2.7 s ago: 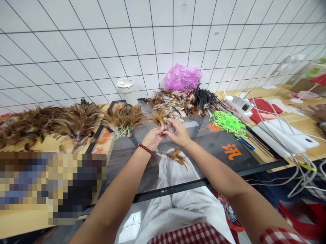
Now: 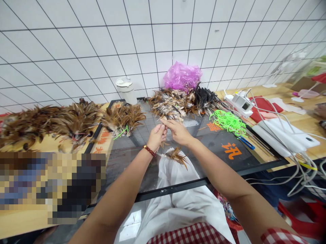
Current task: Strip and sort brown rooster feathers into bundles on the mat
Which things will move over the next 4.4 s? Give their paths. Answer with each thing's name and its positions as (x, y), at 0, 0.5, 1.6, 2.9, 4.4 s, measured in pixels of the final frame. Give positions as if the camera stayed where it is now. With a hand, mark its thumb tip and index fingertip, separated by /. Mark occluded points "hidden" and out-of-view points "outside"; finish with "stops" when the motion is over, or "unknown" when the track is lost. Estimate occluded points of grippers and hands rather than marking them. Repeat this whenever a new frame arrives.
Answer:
right hand: (172, 131)/(160, 121) (168, 129)/(161, 121) (169, 123)/(168, 126) (219, 101)/(219, 103) (168, 126)/(169, 126)

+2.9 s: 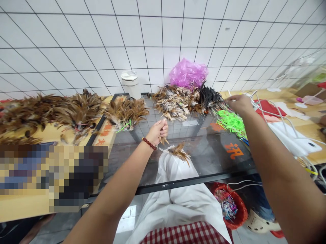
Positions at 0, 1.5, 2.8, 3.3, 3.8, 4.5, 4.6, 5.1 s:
brown feather bundle: (164, 134) (165, 135) (164, 130) (165, 127) (164, 128) (169, 127) stops
neon green string: hidden (173, 127) (168, 124) (169, 121) (163, 118) (171, 125) stops
left hand: (168, 119)/(165, 124) (174, 125)/(172, 130) (167, 123)/(168, 127) unknown
right hand: (224, 101)/(223, 102) (172, 122)/(172, 122) (169, 126)/(171, 128) (168, 125)/(166, 116) (168, 124)/(171, 128) (171, 126)/(172, 126) (171, 126)/(172, 127) (172, 123)/(172, 124)

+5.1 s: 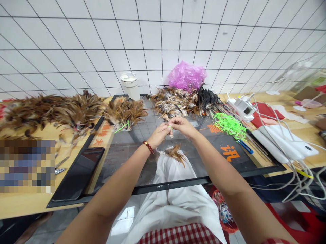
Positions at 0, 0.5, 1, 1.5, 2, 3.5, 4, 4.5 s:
brown feather bundle: (167, 130) (163, 129) (164, 125) (166, 122) (166, 122) (173, 118) (171, 118) (122, 111)
neon green string: (170, 127) (167, 122) (166, 123) (165, 120) (166, 122) (169, 127) (165, 131) (129, 125)
left hand: (171, 128)/(172, 135) (168, 124)/(168, 123) (166, 124)/(165, 123) (165, 120)/(166, 119) (166, 122)/(166, 121) (172, 131)/(173, 128) (168, 125)/(168, 126) (125, 120)/(123, 119)
right hand: (168, 125)/(169, 126) (169, 123)/(171, 124) (168, 126)/(169, 126) (167, 120)/(166, 120) (168, 121)/(170, 124) (168, 126)/(174, 129) (168, 124)/(170, 124) (168, 124)/(169, 124)

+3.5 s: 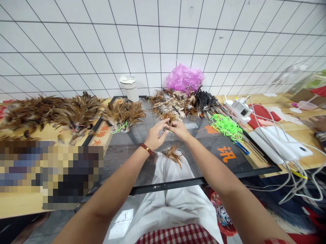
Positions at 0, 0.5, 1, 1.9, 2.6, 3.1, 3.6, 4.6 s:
brown feather bundle: (171, 120) (169, 120) (120, 113) (118, 113) hidden hidden hidden hidden
brown feather bundle: (172, 155) (172, 155) (172, 155) (172, 155) (172, 155) (165, 118) (171, 119) (168, 123)
neon green string: (167, 129) (163, 132) (127, 126) (118, 136) (118, 133) stops
left hand: (169, 132)/(170, 129) (166, 127)/(166, 127) (124, 121)/(122, 120) (124, 123)/(115, 120) (167, 133)/(169, 131) (168, 124)/(167, 127) (168, 128)/(168, 127) (171, 130)/(168, 133)
right hand: (165, 127)/(171, 130) (165, 126)/(167, 126) (165, 126)/(167, 125) (165, 127)/(166, 127) (176, 117)/(176, 120) (170, 121)/(171, 124) (171, 122)/(173, 124) (169, 126)/(170, 127)

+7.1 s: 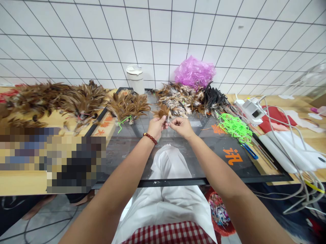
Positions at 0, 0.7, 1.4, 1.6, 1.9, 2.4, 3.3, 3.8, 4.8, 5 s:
brown feather bundle: (164, 113) (165, 115) (164, 116) (164, 116) (162, 117) (153, 113) (164, 111) (165, 113) (166, 117) (168, 118)
left hand: (168, 115)/(166, 119) (170, 117)/(167, 122) (172, 118)/(169, 120) (171, 117)/(168, 118) (171, 117)/(167, 119) (162, 112)/(159, 115) (166, 114)/(163, 109) (169, 128)/(178, 116) (171, 117)/(171, 120) (169, 115)/(170, 120)
right hand: (168, 124)/(172, 126) (169, 124)/(173, 128) (171, 123)/(175, 127) (170, 124)/(174, 127) (171, 120)/(172, 126) (173, 121)/(174, 125) (169, 120)/(171, 126) (171, 122)/(172, 126) (178, 115)/(175, 116) (176, 115)/(173, 114)

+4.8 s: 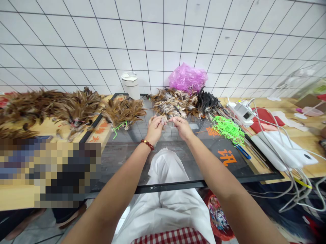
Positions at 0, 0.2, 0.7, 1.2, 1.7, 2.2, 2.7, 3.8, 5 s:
brown feather bundle: (161, 121) (164, 122) (164, 124) (164, 126) (167, 127) (166, 125) (163, 125) (162, 128) (166, 130)
left hand: (166, 121)/(166, 125) (165, 120)/(166, 124) (169, 124)/(168, 129) (166, 126)/(168, 130) (171, 124)/(173, 123) (171, 126)/(169, 130) (166, 122)/(165, 128) (166, 120)/(165, 125) (171, 124)/(169, 129)
right hand: (173, 119)/(171, 121) (171, 119)/(169, 119) (168, 123)/(165, 118) (165, 124)/(162, 123) (167, 123)/(165, 125) (168, 122)/(167, 123) (177, 140)/(180, 137) (177, 120)/(178, 121) (172, 121)/(171, 122)

